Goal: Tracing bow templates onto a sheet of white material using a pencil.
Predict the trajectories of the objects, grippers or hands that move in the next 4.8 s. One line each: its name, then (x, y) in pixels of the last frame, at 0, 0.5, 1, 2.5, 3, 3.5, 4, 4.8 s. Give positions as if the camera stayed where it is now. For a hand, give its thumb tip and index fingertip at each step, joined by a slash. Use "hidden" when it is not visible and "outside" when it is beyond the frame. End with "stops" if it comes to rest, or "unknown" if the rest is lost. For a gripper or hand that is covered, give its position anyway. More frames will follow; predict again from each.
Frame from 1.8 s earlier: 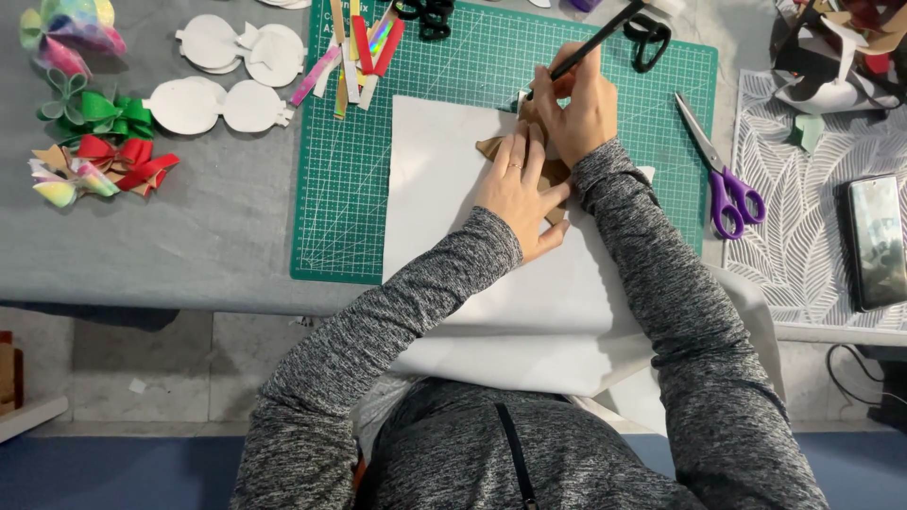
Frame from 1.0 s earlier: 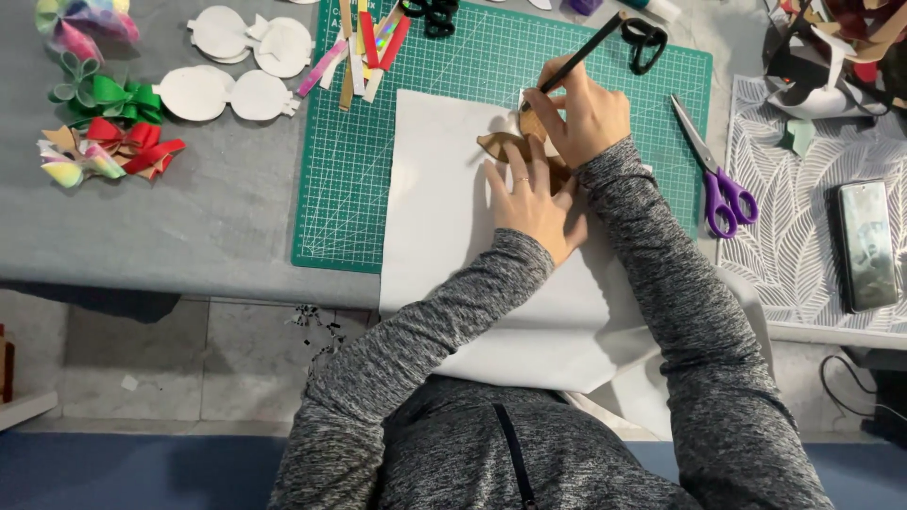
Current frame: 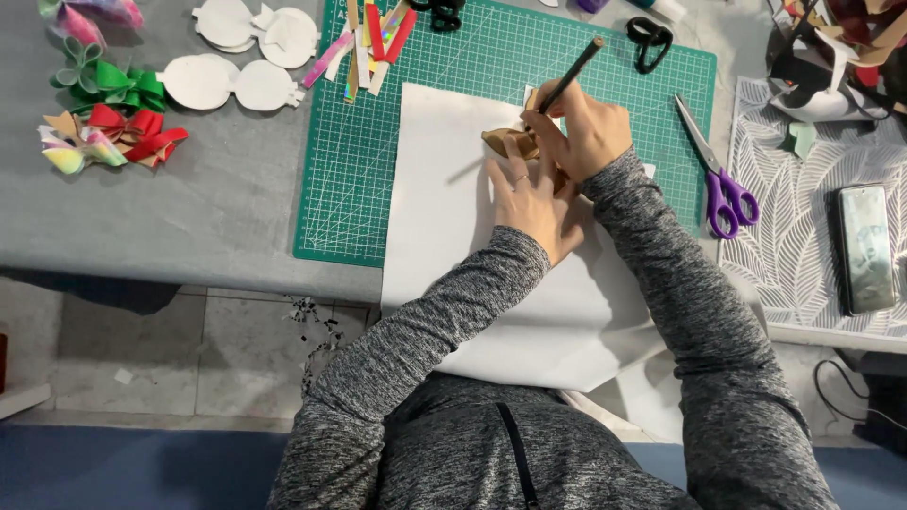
black pencil: (563, 84) (532, 66) (533, 74) (718, 132) (696, 148) (690, 155) (656, 158) (648, 186)
left hand: (575, 227)/(571, 170) (576, 222)/(567, 167) (577, 225)/(560, 169) (543, 191)/(586, 152) (563, 188)/(586, 154) (568, 192)/(590, 158) (569, 192)/(591, 160) (567, 200)/(588, 164)
right hand: (529, 117)/(545, 94) (493, 109)/(513, 88) (491, 112)/(511, 93) (663, 138)/(678, 133) (648, 148)/(670, 143) (640, 153)/(671, 142) (607, 163)/(632, 155) (595, 180)/(616, 175)

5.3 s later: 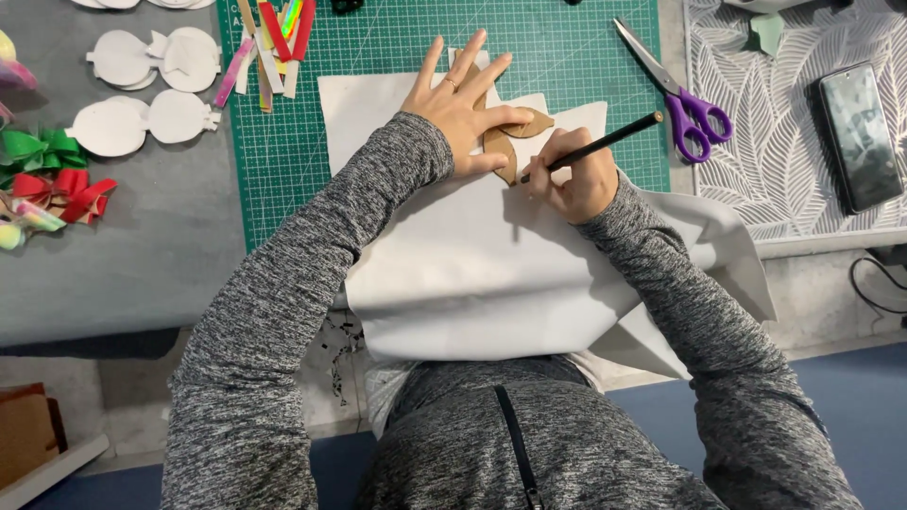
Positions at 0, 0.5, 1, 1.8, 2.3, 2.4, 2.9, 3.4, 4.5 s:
black pencil: (588, 149) (583, 149) (555, 142) (540, 114) (535, 110) (534, 114) (525, 68) (519, 81) (484, 73)
left hand: (504, 163)/(522, 116) (504, 163)/(522, 116) (505, 161)/(522, 117) (496, 247)/(490, 179) (495, 247)/(490, 189) (495, 242)/(492, 188) (492, 235)/(499, 184) (493, 235)/(500, 186) (519, 198)/(478, 131)
right hand: (536, 155)/(553, 148) (529, 159)/(548, 150) (510, 160)/(528, 143) (501, 160)/(515, 129) (495, 164)/(511, 131) (492, 161)/(508, 128) (479, 113)/(499, 88) (477, 116)/(491, 92) (457, 118)/(467, 88)

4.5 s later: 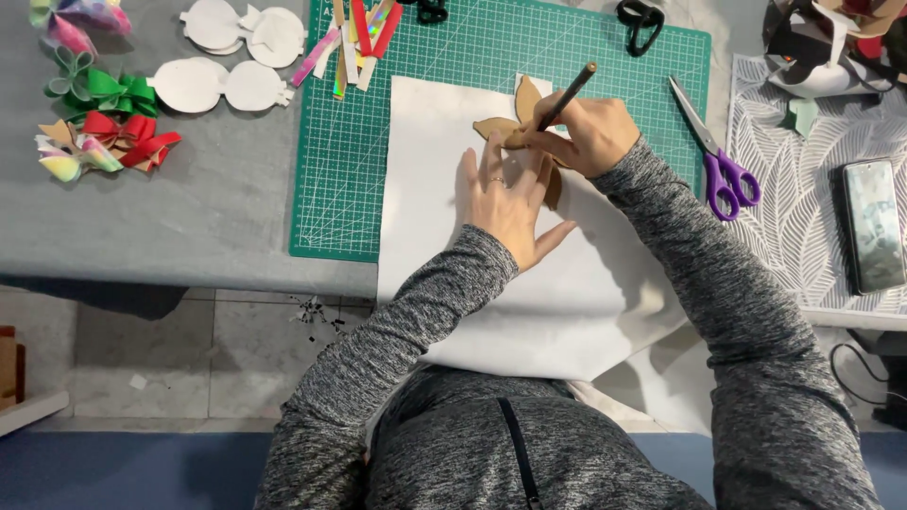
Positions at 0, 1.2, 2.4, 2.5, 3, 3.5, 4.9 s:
black pencil: (561, 102) (537, 78) (733, 85) (772, 134) (619, 253) (621, 259) (639, 137)
brown cardboard bow template: (537, 142) (534, 137) (533, 137) (534, 133) (523, 88) (404, 245) (444, 229)
sheet of white material: (527, 241) (527, 241) (527, 241) (527, 241) (535, 239) (540, 239) (538, 224)
left hand: (567, 222)/(540, 153) (579, 220)/(543, 159) (509, 141)/(497, 97) (497, 142)/(485, 82) (478, 98)/(471, 76) (365, 230)/(359, 220) (415, 171)/(386, 138)
right hand: (526, 138)/(542, 113) (500, 127)/(519, 98) (695, 82)/(711, 72) (712, 120)/(726, 115) (608, 226)/(601, 209) (614, 224)/(609, 213) (563, 129)/(586, 131)

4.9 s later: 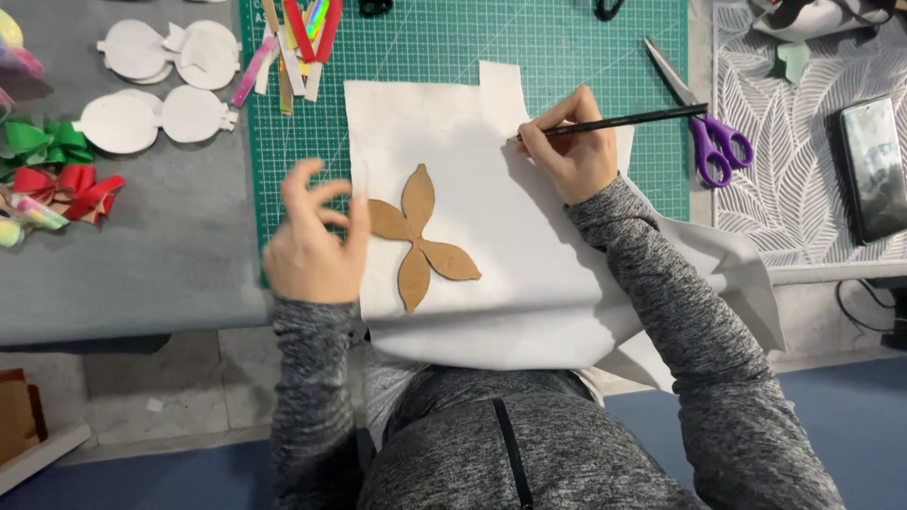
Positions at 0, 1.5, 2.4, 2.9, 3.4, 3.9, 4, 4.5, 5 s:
black pencil: (609, 123) (610, 125) (608, 125) (607, 125) (600, 117) (838, 254) (741, 262) (684, 252) (662, 214)
left hand: (368, 196)/(331, 165) (445, 147)/(454, 98) (442, 146)/(454, 98) unknown
right hand: (527, 123)/(552, 123) (527, 133)/(552, 134) (524, 151)/(550, 150) (532, 162)/(553, 158) (538, 171)/(559, 163) (815, 166)/(790, 151) (740, 205)/(732, 189) (656, 223)/(680, 224) (642, 191)/(663, 165)

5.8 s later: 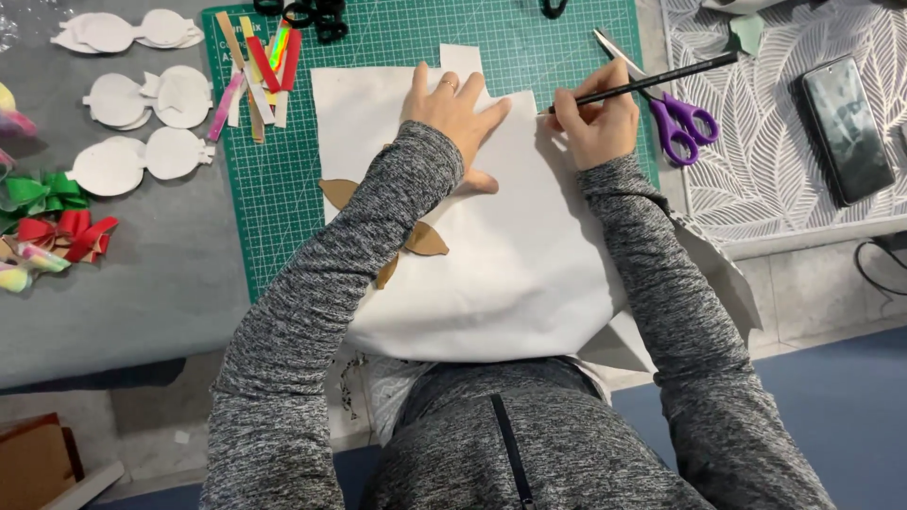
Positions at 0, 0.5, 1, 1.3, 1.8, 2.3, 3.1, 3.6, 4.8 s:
black pencil: (638, 85) (630, 89) (636, 85) (637, 82) (634, 81) (651, 109) (507, 207) (487, 225) (481, 232)
brown cardboard bow template: (385, 221) (385, 221) (385, 221) (385, 221) (385, 221) (385, 221) (351, 229) (358, 213) (356, 203)
left hand: (491, 195)/(508, 98) (488, 196)/(504, 100) (488, 194)/(503, 98) (489, 193)/(502, 96) (488, 191)/(503, 95) (414, 161)/(384, 70) (347, 235)/(312, 212) (374, 245)/(318, 226) (347, 239)/(320, 227)
right hand: (562, 88)/(585, 93) (556, 88)/(577, 94) (562, 89)/(584, 95) (564, 89)/(587, 94) (558, 94)/(579, 97) (577, 83)/(596, 85) (474, 167)/(470, 161) (438, 237)/(457, 202) (434, 231)/(451, 211)

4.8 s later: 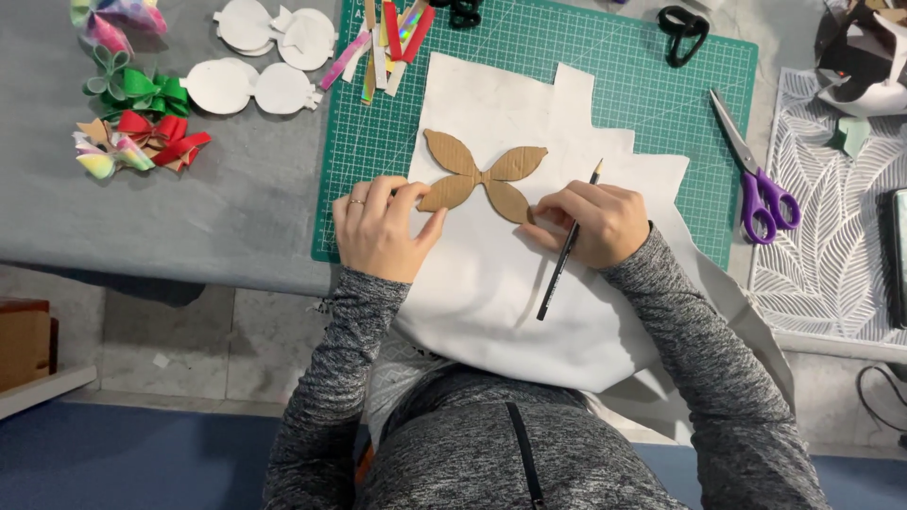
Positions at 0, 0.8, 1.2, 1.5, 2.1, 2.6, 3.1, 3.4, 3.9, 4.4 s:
black pencil: (570, 241) (568, 242) (569, 240) (571, 239) (573, 237) (577, 225) (564, 229) (568, 228) stops
left hand: (438, 211)/(421, 191) (444, 209)/(425, 189) (440, 206)/(427, 180) (436, 205)/(424, 182) (432, 211)/(420, 189) (462, 228)/(449, 175) (496, 239)/(483, 182) (501, 242)/(492, 184) (492, 247)/(476, 191) (439, 211)/(422, 188)
right hand: (524, 227)/(547, 213) (523, 233)/(541, 213) (522, 232)/(545, 206) (523, 233)/(543, 205) (528, 227)/(546, 202) (528, 221)/(543, 188) (519, 234)/(520, 180) (520, 235)/(531, 181) (532, 219)/(545, 182) (525, 221)/(543, 192)

